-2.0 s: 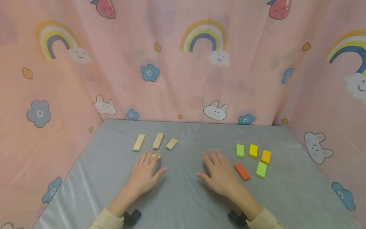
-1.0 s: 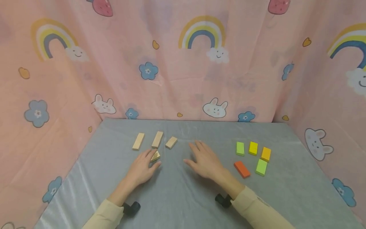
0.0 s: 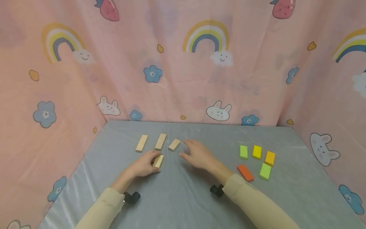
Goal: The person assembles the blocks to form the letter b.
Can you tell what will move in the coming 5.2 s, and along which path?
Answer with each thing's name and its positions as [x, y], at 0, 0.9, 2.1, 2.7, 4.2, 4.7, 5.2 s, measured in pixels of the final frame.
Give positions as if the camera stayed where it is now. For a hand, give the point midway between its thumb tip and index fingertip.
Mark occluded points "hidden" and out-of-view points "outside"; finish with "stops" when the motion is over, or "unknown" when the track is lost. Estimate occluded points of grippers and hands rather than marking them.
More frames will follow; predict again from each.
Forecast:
plain wooden block: [174, 145] [174, 144] [179, 148] [192, 160] [198, 182] [198, 185] [198, 186]
right hand: [187, 147] [180, 143] [185, 149] [197, 159] [202, 182] [203, 185] [203, 186]

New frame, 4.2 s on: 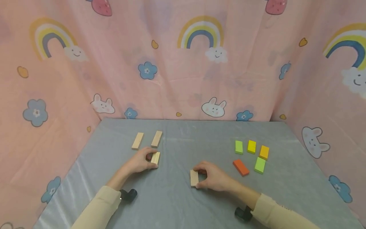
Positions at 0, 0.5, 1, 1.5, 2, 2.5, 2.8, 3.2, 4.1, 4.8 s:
pale wooden block: [156, 159] [156, 159] [155, 159] [158, 160] [163, 160] [167, 161] [170, 162] [176, 161] [191, 165] [193, 166]
left hand: [163, 158] [163, 157] [163, 157] [165, 158] [170, 160] [175, 160] [178, 161] [183, 160] [199, 165] [198, 164]
right hand: [199, 178] [199, 181] [199, 181] [199, 182] [200, 182] [199, 184] stops

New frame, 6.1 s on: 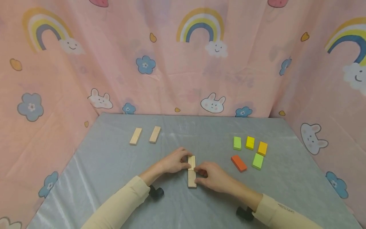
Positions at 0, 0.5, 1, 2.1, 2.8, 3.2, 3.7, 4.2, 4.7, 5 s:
plain wooden block: [155, 134] [155, 134] [155, 134] [156, 134] [156, 134] [156, 135] [157, 135] [161, 135] [169, 135] [173, 136]
left hand: [197, 161] [195, 158] [188, 151] [164, 128] [163, 133] [163, 134] [164, 134] [167, 134] [176, 135] [179, 136]

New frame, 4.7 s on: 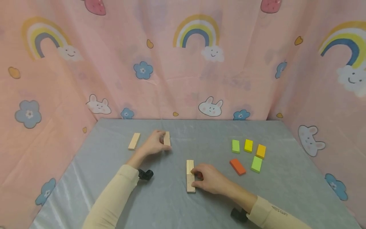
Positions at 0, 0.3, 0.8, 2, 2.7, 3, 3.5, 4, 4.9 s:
plain wooden block: [167, 139] [171, 140] [178, 142] [188, 148] [189, 149] stops
left hand: [174, 139] [178, 140] [185, 142] [196, 147] [197, 148] [196, 149] [196, 148] [196, 148] [178, 139]

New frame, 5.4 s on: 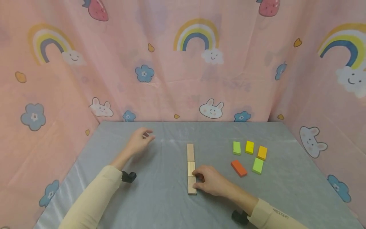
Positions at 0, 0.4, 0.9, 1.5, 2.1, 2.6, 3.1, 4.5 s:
plain wooden block: [136, 143] [136, 143] [137, 143] [138, 143] [144, 142] [152, 141] [161, 140] [186, 132]
left hand: [160, 134] [146, 133] [143, 138] [145, 143] [151, 142] [159, 141] [168, 140] [192, 132]
right hand: [198, 181] [198, 181] [198, 180] [198, 181] [199, 181] [211, 177] [232, 167] [243, 169]

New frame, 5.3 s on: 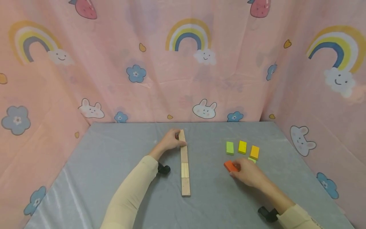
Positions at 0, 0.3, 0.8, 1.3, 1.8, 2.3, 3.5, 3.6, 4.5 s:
red-orange block: [231, 167] [231, 168] [231, 167] [230, 169] [230, 169] [228, 168] [213, 164] [212, 163] [204, 159]
left hand: [189, 137] [189, 136] [188, 138] [188, 138] [189, 139] [189, 139] [190, 150] stops
right hand: [236, 169] [236, 169] [234, 167] [232, 168] [232, 168] [231, 167] [216, 162] [215, 162] [207, 159]

